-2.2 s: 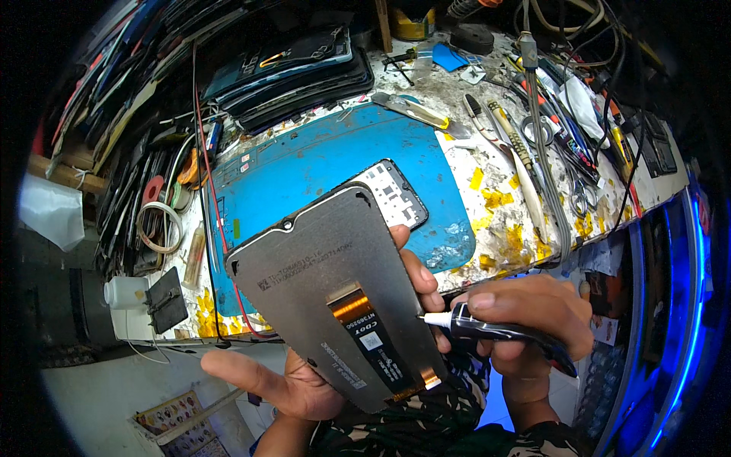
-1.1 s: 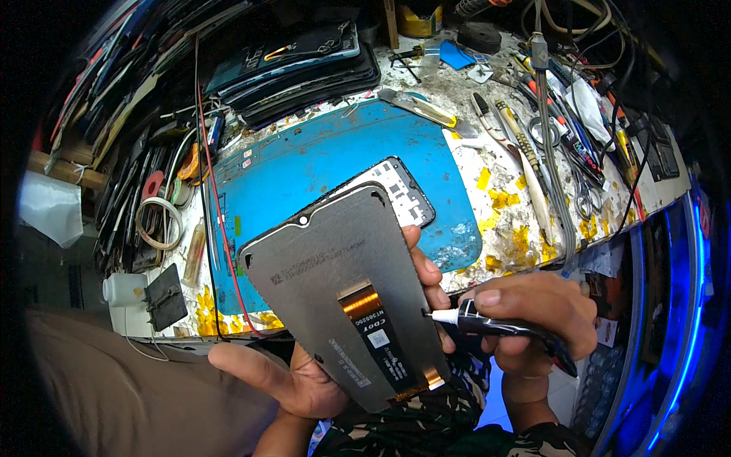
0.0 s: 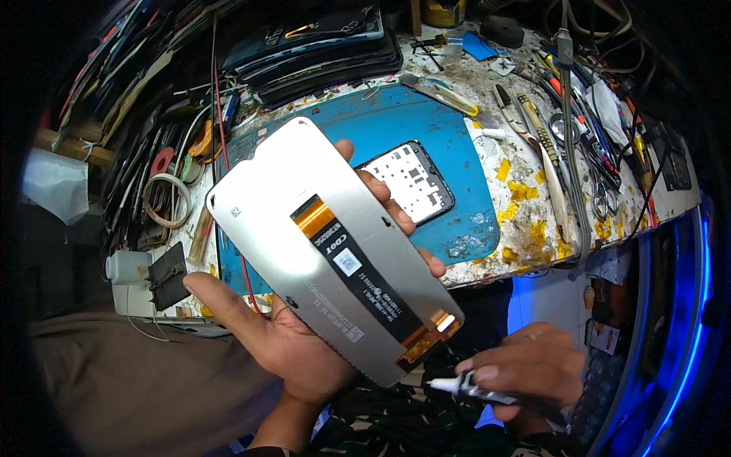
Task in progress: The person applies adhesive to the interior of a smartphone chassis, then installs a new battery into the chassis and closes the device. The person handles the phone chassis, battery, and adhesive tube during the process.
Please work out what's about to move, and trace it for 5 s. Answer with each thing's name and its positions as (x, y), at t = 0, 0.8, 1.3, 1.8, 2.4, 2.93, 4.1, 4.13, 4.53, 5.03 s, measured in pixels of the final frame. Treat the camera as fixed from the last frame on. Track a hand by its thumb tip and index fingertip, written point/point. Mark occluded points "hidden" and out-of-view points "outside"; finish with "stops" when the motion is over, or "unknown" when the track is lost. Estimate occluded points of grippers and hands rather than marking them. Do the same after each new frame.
phone display panel with flex cable: (331, 254) (328, 251) (326, 253) (322, 255) (300, 267) (302, 275) (304, 280) (306, 280) (226, 335) (342, 350)
black adhesive tube: (503, 396) (467, 401) (462, 403) (462, 403) (531, 356) (521, 346) (556, 313) (545, 323) (549, 317) (398, 287)
left hand: (180, 277)/(327, 153) (177, 284)/(327, 154) (177, 288)/(326, 156) (176, 295)/(317, 159) (168, 301)/(277, 163) (163, 309)/(268, 165) (172, 295)/(275, 159) (174, 297)/(280, 158) (158, 407)/(229, 236) (269, 390)/(371, 259)
right hand: (476, 425)/(476, 368) (435, 419)/(430, 378) (430, 416)/(427, 378) (431, 419)/(428, 380) (521, 399)/(512, 338) (483, 364)/(501, 319) (568, 295)/(513, 254) (537, 288)/(478, 255) (524, 341)/(517, 305) (421, 294)/(425, 235)

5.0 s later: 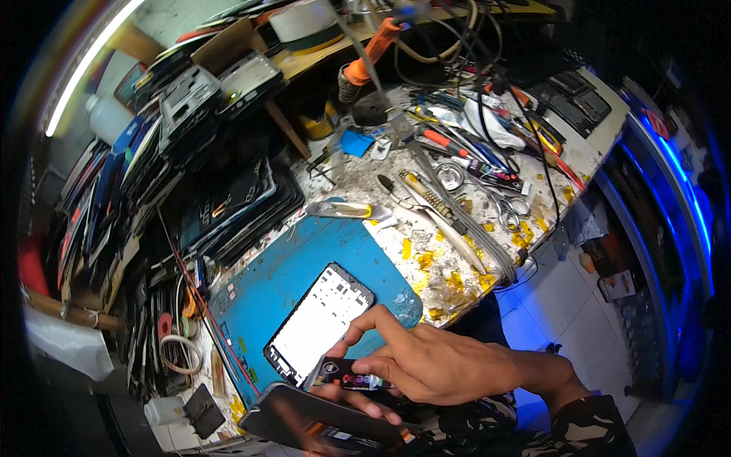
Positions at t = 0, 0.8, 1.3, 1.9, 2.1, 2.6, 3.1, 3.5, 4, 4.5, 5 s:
phone display panel with flex cable: (326, 423) (274, 395) (260, 399) (279, 395) (280, 396) (281, 396) (281, 394) (285, 401) (281, 397) (281, 393) (319, 383)
black adhesive tube: (348, 374) (300, 340) (265, 337) (270, 328) (269, 328) (269, 329) (274, 328) (301, 340) (353, 343) (369, 345) (430, 263)
small white tube cap: (386, 223) (386, 223) (388, 255) (392, 330) (389, 337) (385, 334) (373, 327) (365, 335) (404, 344) (424, 347) (431, 305)
left hand: (288, 456)/(324, 362) (212, 443)/(219, 342) (193, 429)/(195, 332) (204, 410)/(221, 311) (204, 411)/(222, 311) (206, 413)/(223, 312) (205, 422)/(215, 321) (216, 456)/(216, 343) outside/(270, 339) outside/(295, 340) outside/(368, 306)
right hand: (368, 371)/(359, 330) (386, 293)/(376, 320) (405, 240)/(385, 218) (386, 355)/(385, 306) (386, 362)/(386, 314) (381, 358)/(377, 312) (360, 350)/(379, 313) (369, 348)/(369, 324) (394, 348)/(405, 360) (400, 356)/(408, 343) (487, 262)/(483, 298)

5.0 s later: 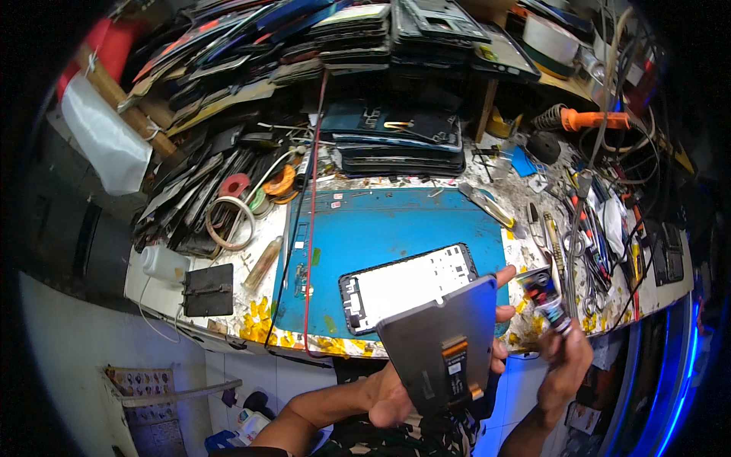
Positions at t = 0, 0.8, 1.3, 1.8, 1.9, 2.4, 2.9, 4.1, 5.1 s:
phone display panel with flex cable: (443, 348) (676, 279) (699, 330) (677, 336) (673, 333) (639, 354) (634, 318) (436, 252) (414, 252)
black adhesive tube: (545, 299) (518, 263) stops
small white tube cap: (519, 331) (547, 289) (547, 289) (547, 289) (547, 289) (547, 289) (547, 289) (547, 289) hidden
phone chassis with black rim: (407, 288) (407, 288) (407, 288) (407, 288) (407, 288) (407, 288) (407, 288) (426, 292) (425, 288)
right hand: (573, 325)/(548, 349) (533, 352)/(534, 347) (484, 419)/(524, 326) outside/(611, 311) (589, 451)/(615, 308) (644, 426)/(659, 290) (592, 379)/(694, 256) (451, 351)/(449, 141) (435, 351)/(411, 146)

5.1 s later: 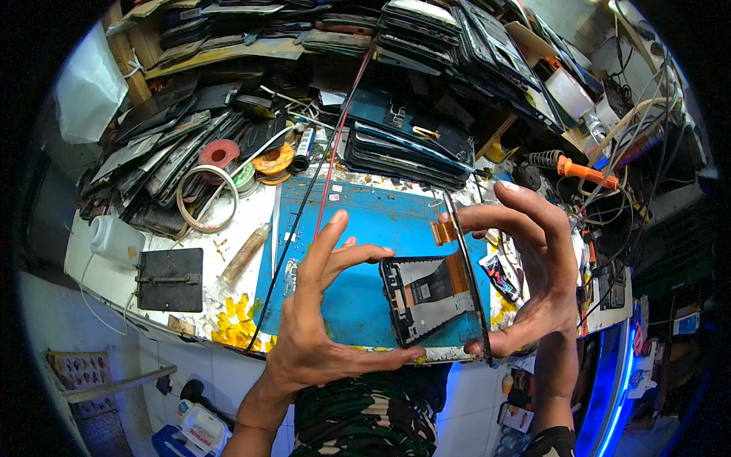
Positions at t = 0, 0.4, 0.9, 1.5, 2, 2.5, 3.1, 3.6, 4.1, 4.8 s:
phone display panel with flex cable: (469, 274) (485, 273) (474, 268) (446, 269) (461, 302) (460, 321) (438, 335) (431, 336) (422, 342) (420, 344)
phone chassis with black rim: (427, 297) (427, 298) (423, 296) (417, 295) (413, 318) (411, 333) (407, 338) (398, 339) (390, 344) (382, 345)
left hand: (417, 348)/(337, 210) (418, 351)/(334, 208) (415, 351)/(328, 210) (413, 346)/(323, 209) (418, 379)/(328, 225) (418, 391)/(339, 232) (416, 410)/(344, 237) (416, 396)/(344, 239) (413, 397)/(340, 243) (413, 403)/(323, 242)
right hand: (465, 360)/(494, 179) (471, 365)/(496, 184) (464, 362)/(485, 171) (466, 347)/(470, 192) (468, 372)/(468, 234) (465, 359)/(463, 271) (454, 364)/(447, 292) (444, 375)/(445, 297) (441, 370)/(436, 299) (438, 377)/(444, 306)

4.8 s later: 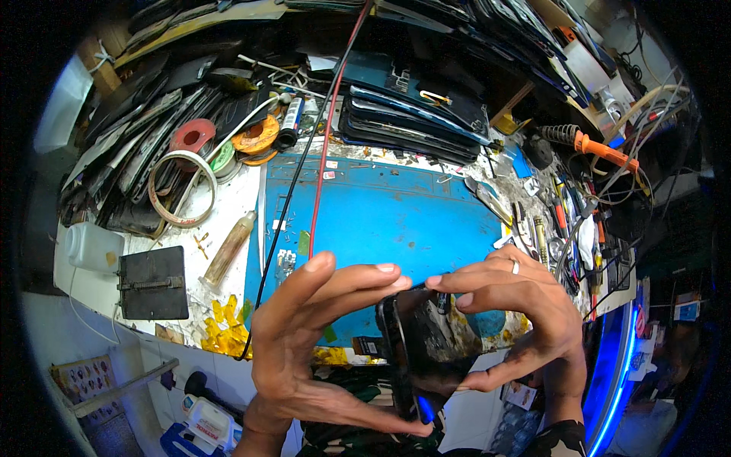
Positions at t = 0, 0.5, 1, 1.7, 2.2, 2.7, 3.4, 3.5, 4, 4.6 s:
phone display panel with flex cable: (436, 347) (452, 345) (450, 347) (452, 347) (456, 346) (446, 351) (440, 351) (440, 350) (426, 351) (421, 350)
phone chassis with black rim: (394, 354) (409, 355) (415, 358) (414, 356) (408, 361) (404, 362) (399, 361) (399, 361) (407, 359) (394, 358)
left hand: (430, 413)/(317, 242) (429, 413)/(395, 319) (432, 408)/(417, 342) (432, 409)/(411, 345) (437, 408)/(393, 286) (431, 412)/(359, 276) (427, 415)/(317, 242) (428, 415)/(315, 235) (426, 417)/(304, 183) (422, 411)/(289, 205)
right hand: (456, 381)/(467, 307) (459, 382)/(471, 305) (456, 395)/(484, 311) (465, 387)/(478, 307) (464, 385)/(481, 305) (461, 385)/(470, 309) (457, 384)/(462, 311) (456, 382)/(462, 312) (455, 382)/(441, 336) (454, 376)/(430, 342)

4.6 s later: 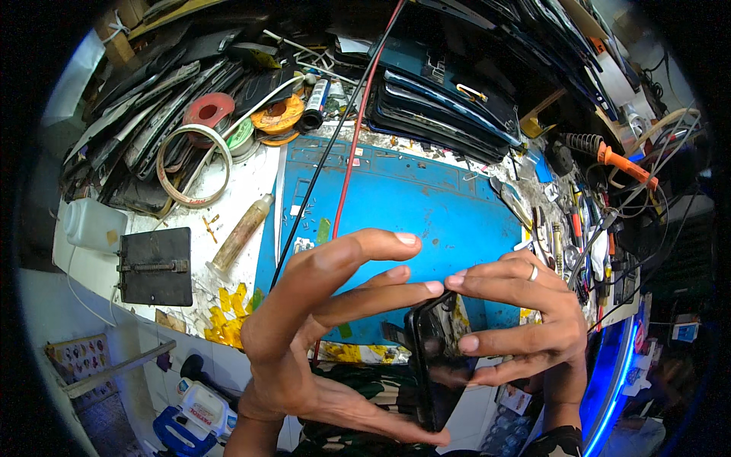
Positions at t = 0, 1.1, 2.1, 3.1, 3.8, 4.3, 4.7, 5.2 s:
phone display panel with flex cable: (447, 354) (437, 350) (428, 344) stops
phone chassis with black rim: (418, 361) (391, 355) hidden hidden hidden hidden hidden hidden
left hand: (437, 415)/(335, 189) (434, 429)/(323, 223) (436, 420)/(249, 229) (439, 416)/(263, 247) (439, 411)/(240, 244) (418, 400)/(250, 233) (444, 412)/(254, 229) (454, 408)/(242, 234)
right hand: (471, 380)/(454, 345) (459, 381)/(447, 346) (454, 379)/(435, 351) (448, 375)/(433, 355) (441, 381)/(426, 360) (440, 379)/(423, 360) (447, 364)/(419, 370) (442, 370)/(417, 369)

